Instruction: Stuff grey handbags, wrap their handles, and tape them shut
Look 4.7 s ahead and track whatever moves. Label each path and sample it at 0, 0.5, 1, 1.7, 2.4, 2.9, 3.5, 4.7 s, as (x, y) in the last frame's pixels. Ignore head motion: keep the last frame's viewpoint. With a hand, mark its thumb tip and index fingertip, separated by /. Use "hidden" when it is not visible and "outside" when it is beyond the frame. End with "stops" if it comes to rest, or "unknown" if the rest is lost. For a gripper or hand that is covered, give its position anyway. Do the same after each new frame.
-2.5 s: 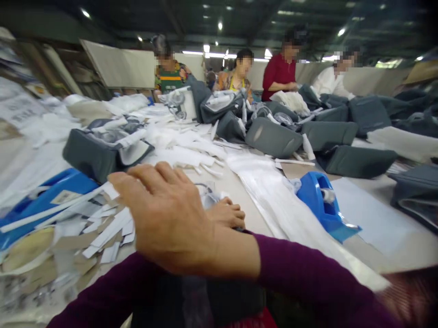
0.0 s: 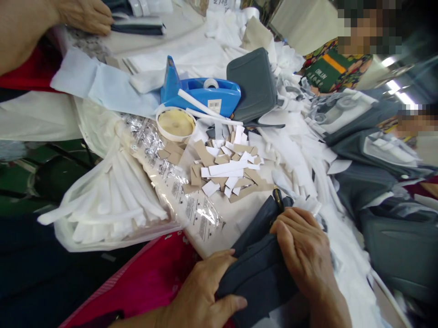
grey handbag with wrapped handles: (274, 272) (304, 254) (319, 250) (304, 282) (281, 268) (287, 280) (279, 289) (294, 298)
white foam strip: hidden hidden hidden (269, 273) (215, 249) (234, 244) (239, 244) (266, 221)
right hand: (279, 224)/(276, 242) (269, 213)/(266, 229) (268, 214)/(268, 228) (277, 219)/(274, 239) (289, 228)/(283, 246) (290, 230)/(284, 250) (265, 220)/(270, 242) (266, 233)/(272, 244)

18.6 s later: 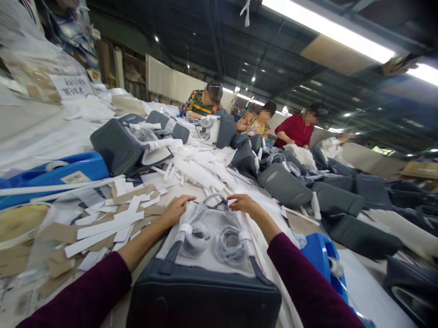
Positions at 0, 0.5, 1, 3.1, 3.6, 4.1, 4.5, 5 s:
grey handbag with wrapped handles: (129, 146) (129, 146) (129, 146) (135, 143) (135, 139) (134, 139) (128, 139) (125, 140)
left hand: (191, 204)/(196, 199) (220, 199)/(221, 196) unknown
right hand: (233, 207)/(228, 201) (220, 207)/(224, 192) (225, 207)/(222, 199) (166, 175)/(154, 176) (118, 174)/(119, 169) unknown

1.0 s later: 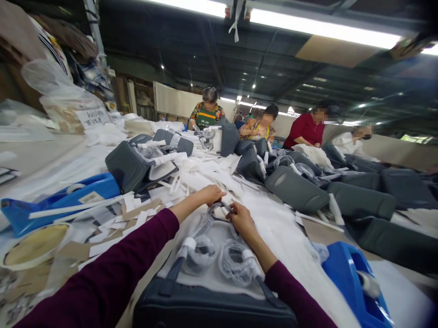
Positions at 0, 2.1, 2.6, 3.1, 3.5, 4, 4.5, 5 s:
grey handbag with wrapped handles: (216, 278) (219, 288) stops
grey handbag with wrapped handles: (137, 166) (143, 161) (144, 157) (144, 157) (139, 158) (136, 161) stops
right hand: (230, 217)/(227, 209) (170, 189)/(159, 191) (128, 191)/(128, 186) unknown

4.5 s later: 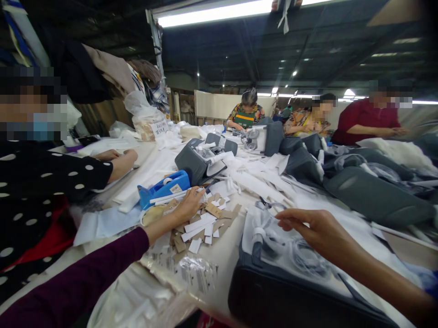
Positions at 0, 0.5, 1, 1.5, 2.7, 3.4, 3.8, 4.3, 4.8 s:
small thin white tie: hidden hidden hidden hidden (254, 175) (288, 172) (284, 203) (287, 207) (294, 206)
left hand: (200, 204)/(206, 192) (203, 185)/(213, 181) (211, 188)/(212, 189) (212, 183)/(208, 183) (266, 175)/(258, 167) (301, 164)/(299, 162) (286, 211)/(283, 210) (285, 213)/(282, 213) (288, 210)/(289, 212)
right hand: (286, 220)/(276, 221) (299, 228)/(286, 227) (298, 229)/(285, 229) (298, 222)/(285, 220) (256, 191)/(250, 184) (313, 173)/(309, 178) (301, 194)/(303, 196) (291, 213)/(292, 213) (296, 202)/(296, 204)

